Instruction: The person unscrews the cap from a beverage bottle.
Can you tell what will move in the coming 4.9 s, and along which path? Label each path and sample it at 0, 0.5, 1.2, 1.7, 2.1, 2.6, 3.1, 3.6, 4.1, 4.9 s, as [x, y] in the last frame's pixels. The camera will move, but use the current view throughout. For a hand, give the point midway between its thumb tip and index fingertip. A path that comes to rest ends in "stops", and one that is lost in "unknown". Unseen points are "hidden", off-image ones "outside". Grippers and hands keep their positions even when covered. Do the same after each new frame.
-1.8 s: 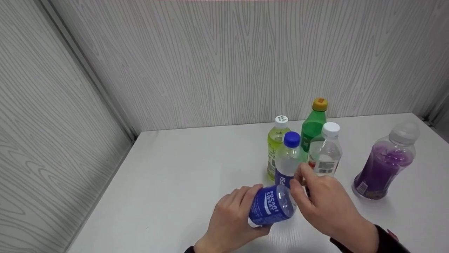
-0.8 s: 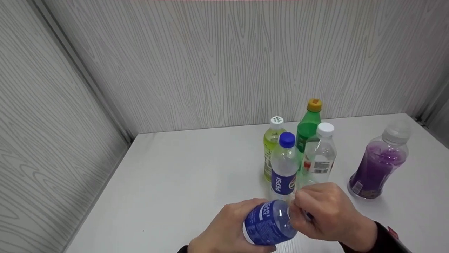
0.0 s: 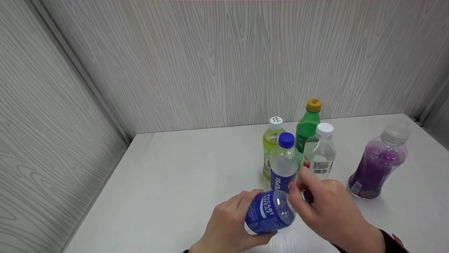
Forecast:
right hand: [290, 188] [292, 192] [286, 192] [284, 184] [288, 185] [288, 194] [277, 192] stops

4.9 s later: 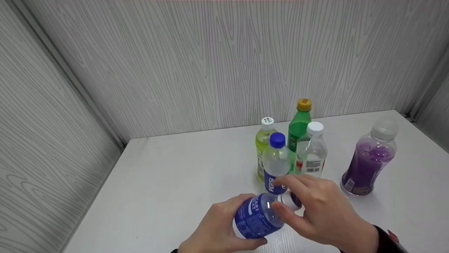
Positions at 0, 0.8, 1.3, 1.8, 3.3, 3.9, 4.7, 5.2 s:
white bottle cap with blue top: [293, 201] [294, 194] [293, 198] [296, 206] [294, 200] [291, 190] [292, 196] [295, 202]

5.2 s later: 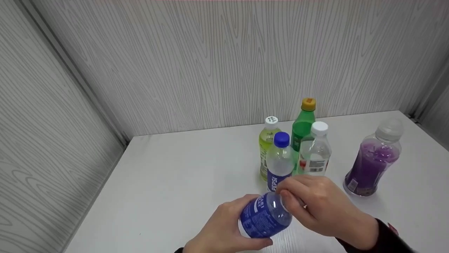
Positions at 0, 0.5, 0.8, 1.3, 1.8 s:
Pocari Sweat bottle with blue label: [258, 218] [259, 210] [258, 211] [257, 213] [246, 202]
white bottle cap with blue top: [298, 202] [296, 190] [297, 192] [299, 195] hidden
left hand: [268, 215] [263, 207] [264, 207] [266, 208] [253, 197]
right hand: [276, 190] [277, 185] [279, 186] [279, 183] [285, 170]

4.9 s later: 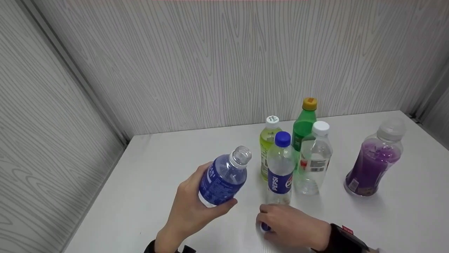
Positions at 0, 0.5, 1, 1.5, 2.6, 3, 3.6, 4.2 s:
Pocari Sweat bottle with blue label: [219, 185] [222, 186] [234, 192] [246, 202] [247, 202] [236, 192] [210, 171] [203, 169]
left hand: [226, 178] [229, 179] [240, 186] [253, 196] [253, 196] [240, 186] [210, 165] [204, 163]
right hand: [259, 229] [252, 211] [262, 180] [266, 178] [259, 182] [246, 174] [206, 150] [198, 147]

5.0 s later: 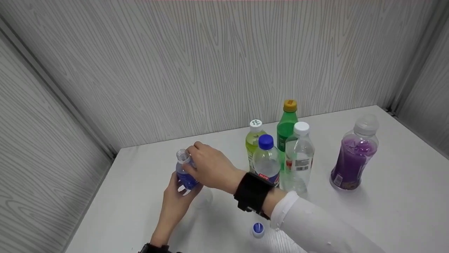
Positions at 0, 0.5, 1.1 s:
left hand: [191, 172] [185, 169] [179, 162]
right hand: [183, 157] [182, 156] [195, 154]

